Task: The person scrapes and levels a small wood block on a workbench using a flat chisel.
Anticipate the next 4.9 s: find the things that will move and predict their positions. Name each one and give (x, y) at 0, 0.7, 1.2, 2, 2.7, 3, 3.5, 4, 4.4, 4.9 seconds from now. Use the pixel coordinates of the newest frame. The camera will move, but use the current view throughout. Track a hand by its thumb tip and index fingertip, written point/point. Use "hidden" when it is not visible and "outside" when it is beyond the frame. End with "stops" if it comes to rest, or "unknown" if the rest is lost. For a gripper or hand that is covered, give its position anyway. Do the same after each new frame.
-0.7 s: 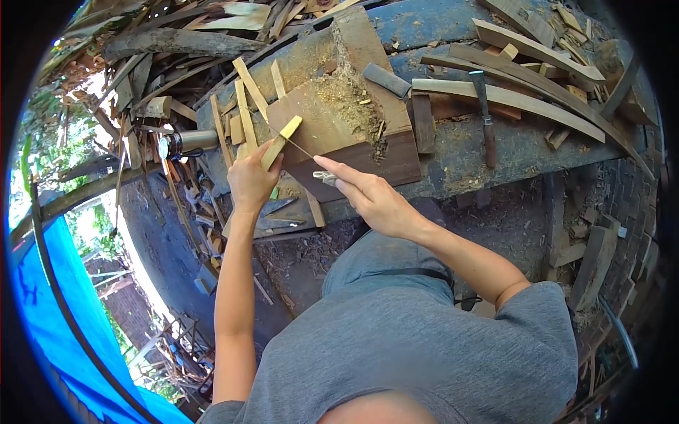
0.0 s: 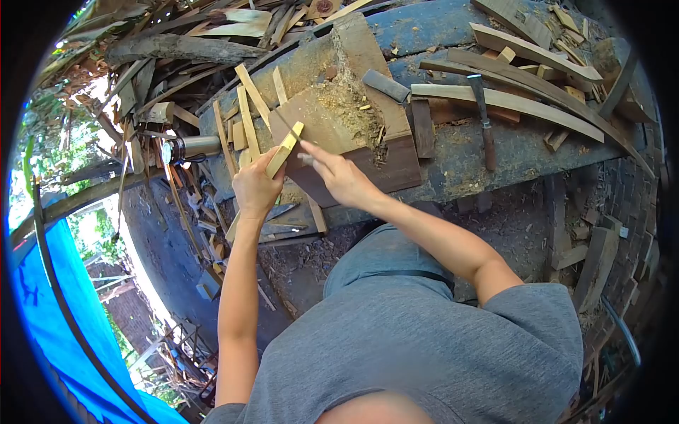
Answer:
yellow wooden board: (282, 153) (268, 152) (261, 168) (268, 179) (264, 181) (264, 181) (264, 181) (261, 186) (261, 189) (268, 190)
long flat metal blade tool: (296, 139) (297, 131) (285, 131) (274, 126) (266, 126) (272, 132) (269, 132) (281, 141) (267, 127) (301, 138)
left hand: (284, 162)/(278, 146) (271, 151)/(262, 141) (263, 143)/(252, 139) (261, 140)/(253, 150) (244, 142)/(249, 153) (244, 142)/(248, 151) (242, 142)/(247, 149) (234, 159)/(244, 160) (238, 162)/(247, 166) (250, 169)/(252, 168)
right hand: (315, 164)/(303, 143) (309, 155)/(304, 137) (305, 160)/(295, 139) (285, 143)/(282, 123) (271, 149)/(267, 133) (275, 156)/(275, 141) (285, 157)/(278, 137) (298, 164)/(291, 145) (282, 152)/(276, 136) (312, 143)/(305, 130)

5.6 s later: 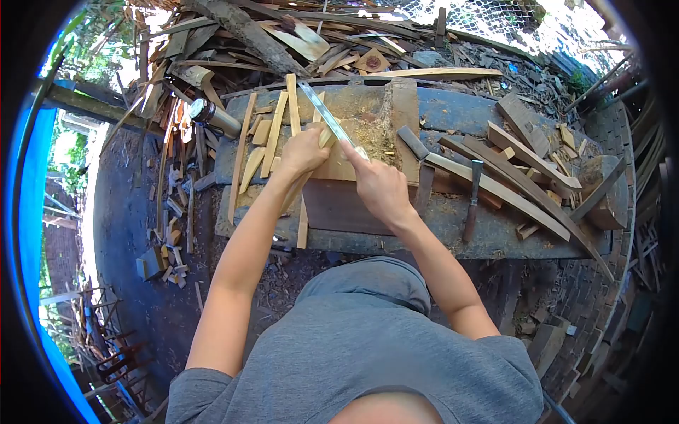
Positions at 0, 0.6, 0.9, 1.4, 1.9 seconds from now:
yellow wooden board: (308, 164) (306, 168) (329, 159) (336, 160) (323, 189)
long flat metal blade tool: (331, 123) (314, 105) (324, 122) (349, 115) (381, 144)
left hand: (326, 149)/(320, 133) (322, 141)/(318, 136) (326, 147)/(323, 139) (329, 153)/(327, 144) (364, 182)/(359, 147)
right hand: (361, 167)/(343, 143) (342, 150)/(327, 124) (357, 161)/(340, 134) (367, 148)/(359, 126) (371, 151)/(387, 133)

